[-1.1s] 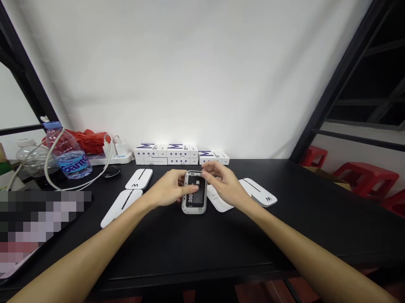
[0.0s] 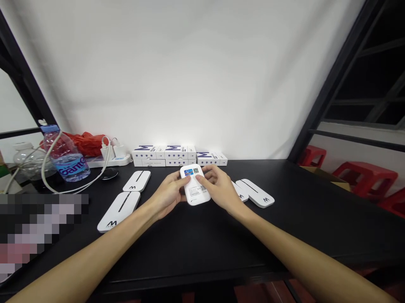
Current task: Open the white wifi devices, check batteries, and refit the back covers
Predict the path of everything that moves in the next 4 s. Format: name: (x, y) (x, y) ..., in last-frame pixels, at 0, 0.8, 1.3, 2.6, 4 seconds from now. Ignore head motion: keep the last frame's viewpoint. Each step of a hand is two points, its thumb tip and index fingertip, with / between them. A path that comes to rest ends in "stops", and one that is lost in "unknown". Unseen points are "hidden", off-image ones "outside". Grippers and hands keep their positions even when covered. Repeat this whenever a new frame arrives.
white wifi device: (195, 185) (181, 195) (190, 191) (217, 199) (217, 199)
white back cover: (195, 184) (179, 197) (189, 193) hidden hidden
white wifi device: (120, 210) (120, 210) (120, 210) (172, 184) (182, 186)
white back cover: hidden hidden hidden (173, 184) (184, 184)
left hand: (194, 176)/(197, 172) (174, 159)/(163, 180) (182, 167)/(181, 176) (180, 169)/(181, 173) (188, 174)/(193, 165)
right hand: (198, 176)/(200, 174) (177, 215)/(198, 217) (200, 199)/(180, 179) (175, 190)/(169, 182) (191, 168)/(190, 166)

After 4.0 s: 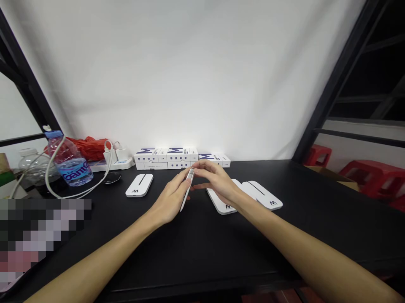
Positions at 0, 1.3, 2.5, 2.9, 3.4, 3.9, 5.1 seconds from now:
white wifi device: (186, 189) (176, 187) (178, 189) (180, 194) (184, 195) (173, 184) (168, 179)
black battery: hidden (176, 185) (214, 172) (191, 178) (186, 188) (173, 181) (168, 176)
white back cover: (188, 188) (200, 200) (200, 200) (200, 200) (200, 200) (200, 200) (199, 170)
left hand: (192, 177)/(196, 168) (172, 169)/(183, 171) (172, 171)/(187, 173) (178, 171)/(191, 173) (183, 170)/(195, 172) (173, 169)/(174, 165) (160, 163)/(175, 161)
right hand: (194, 171)/(193, 169) (194, 179)/(190, 175) (208, 163)/(214, 167) (195, 171)/(190, 169) (187, 182)/(187, 177) (186, 187)/(190, 175) (204, 170)/(203, 163)

